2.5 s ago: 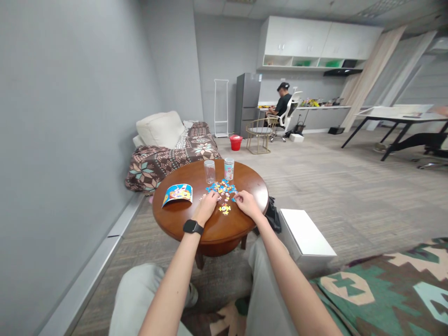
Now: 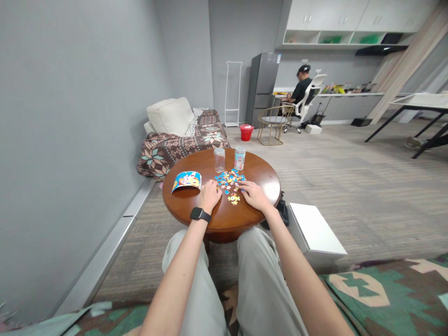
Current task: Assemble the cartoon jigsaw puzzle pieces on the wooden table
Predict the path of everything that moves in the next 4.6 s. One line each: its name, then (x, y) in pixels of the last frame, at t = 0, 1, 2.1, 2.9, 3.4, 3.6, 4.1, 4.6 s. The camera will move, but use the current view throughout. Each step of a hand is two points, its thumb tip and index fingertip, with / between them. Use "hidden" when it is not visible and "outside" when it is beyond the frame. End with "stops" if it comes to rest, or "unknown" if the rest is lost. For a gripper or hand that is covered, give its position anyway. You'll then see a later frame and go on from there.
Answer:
left hand: (218, 189)/(220, 188) (231, 197)/(233, 192) (221, 191)/(225, 191) (223, 194)/(227, 194) (227, 194)/(229, 196) (226, 191)/(227, 194) (225, 190)/(226, 193) (226, 191)/(228, 191)
right hand: (243, 191)/(236, 190) (240, 191)/(239, 190) (231, 186)/(227, 187) (231, 188)/(229, 188) (230, 187)/(229, 188) (230, 188)/(229, 189) (234, 189)/(229, 192) (234, 188)/(229, 192)

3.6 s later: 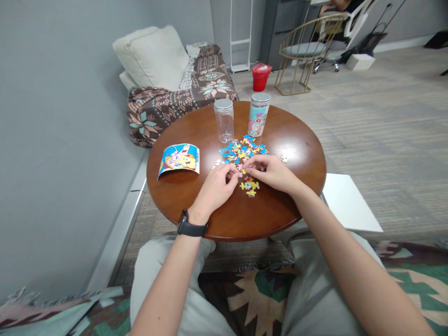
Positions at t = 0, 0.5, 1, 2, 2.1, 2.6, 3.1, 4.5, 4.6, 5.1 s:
pink puzzle piece: (240, 170) (239, 169) (240, 172) (242, 172) (242, 171) (246, 169) (245, 175) (249, 179) stops
left hand: (236, 175)/(238, 179) (235, 173)/(237, 177) (237, 175)/(241, 174) (236, 175)/(241, 176) (236, 176)/(241, 177) (237, 185)/(239, 188) (243, 189)/(242, 189) (245, 188)/(249, 181) (246, 188)/(247, 182) (252, 194)/(253, 190)
right hand: (244, 171)/(242, 172) (250, 171)/(242, 175) (250, 170)/(242, 175) (246, 172)/(241, 172) (246, 172)/(242, 173) (248, 169)/(242, 169) (247, 173)/(243, 175) (267, 147)/(263, 154) (269, 148)/(265, 154) (269, 158)/(263, 161)

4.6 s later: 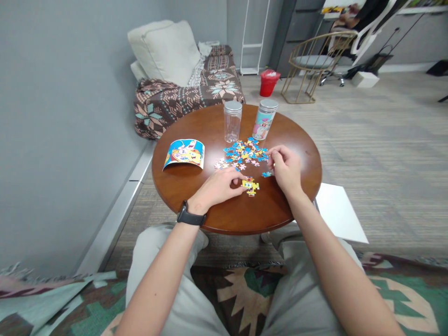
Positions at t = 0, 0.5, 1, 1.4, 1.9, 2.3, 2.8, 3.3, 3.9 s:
left hand: (246, 187)/(248, 181) (252, 194)/(253, 189) (231, 173)/(231, 180) (235, 176)/(236, 172) (237, 177)/(241, 177) (229, 170)/(229, 180) (231, 175)/(235, 174) (241, 181)/(250, 176) (244, 186)/(252, 184)
right hand: (272, 151)/(267, 157) (270, 161)/(264, 164) (276, 157)/(269, 162) (273, 161)/(267, 159) (269, 164)/(262, 164) (272, 162)/(266, 159) (274, 165)/(270, 157) (264, 163)/(266, 161) (261, 165)/(264, 165)

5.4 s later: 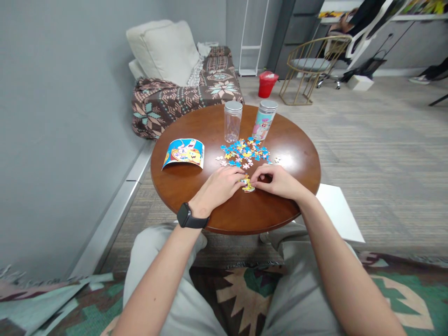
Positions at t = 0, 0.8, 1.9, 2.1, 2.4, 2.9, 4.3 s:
yellow puzzle piece: (252, 186) (253, 189) (252, 190) (254, 195) stops
left hand: (245, 182)/(247, 180) (245, 183)/(246, 180) (245, 183)/(247, 183) (246, 185)/(249, 185) (229, 174)/(234, 166) (233, 176)/(238, 170) (230, 176)/(233, 166)
right hand: (251, 184)/(252, 186) (255, 187)/(262, 198) (264, 166)/(260, 174) (279, 161)/(270, 156) (275, 167)/(269, 157) (276, 165)/(272, 153) (260, 168)/(257, 162)

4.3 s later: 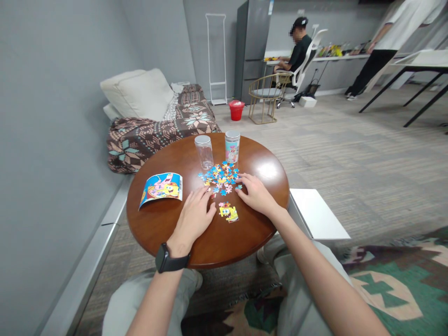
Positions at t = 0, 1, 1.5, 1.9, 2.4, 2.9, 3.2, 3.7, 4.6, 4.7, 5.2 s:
blue and yellow puzzle piece: hidden hidden hidden (237, 186) (234, 190) (235, 192) (236, 192) (236, 192) (232, 195) stops
left hand: (211, 203)/(213, 192) (213, 204)/(220, 190) (215, 203)/(218, 195) (215, 203)/(217, 196) (215, 203)/(217, 195) (214, 203)/(217, 195) (215, 204)/(217, 195) (214, 203)/(217, 195) (220, 207)/(225, 209) (221, 208)/(226, 209) (222, 209)/(226, 212)
right hand: (238, 189)/(234, 184) (230, 197)/(220, 188) (238, 191)/(227, 183) (238, 188)/(232, 181) (237, 193)/(229, 186) (236, 197)/(227, 189) (235, 196)/(231, 190) (233, 195)/(235, 192) (231, 196)/(231, 196) stops

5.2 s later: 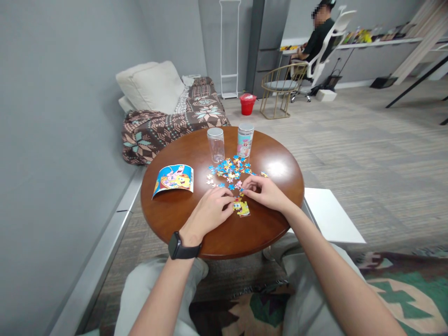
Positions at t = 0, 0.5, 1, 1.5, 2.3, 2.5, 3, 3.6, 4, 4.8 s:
blue and yellow puzzle piece: (242, 191) (242, 195) (243, 196) (246, 193) (244, 198) (247, 201) (247, 201) (245, 199) (245, 198) (246, 195)
right hand: (241, 192)/(242, 191) (242, 191)/(239, 192) (242, 192)/(240, 194) (247, 191)/(242, 190) (243, 199)/(242, 200) (246, 201)/(245, 202) (245, 200)/(243, 202) (243, 197)/(242, 197) (245, 196)/(243, 196) (244, 192)/(242, 193)

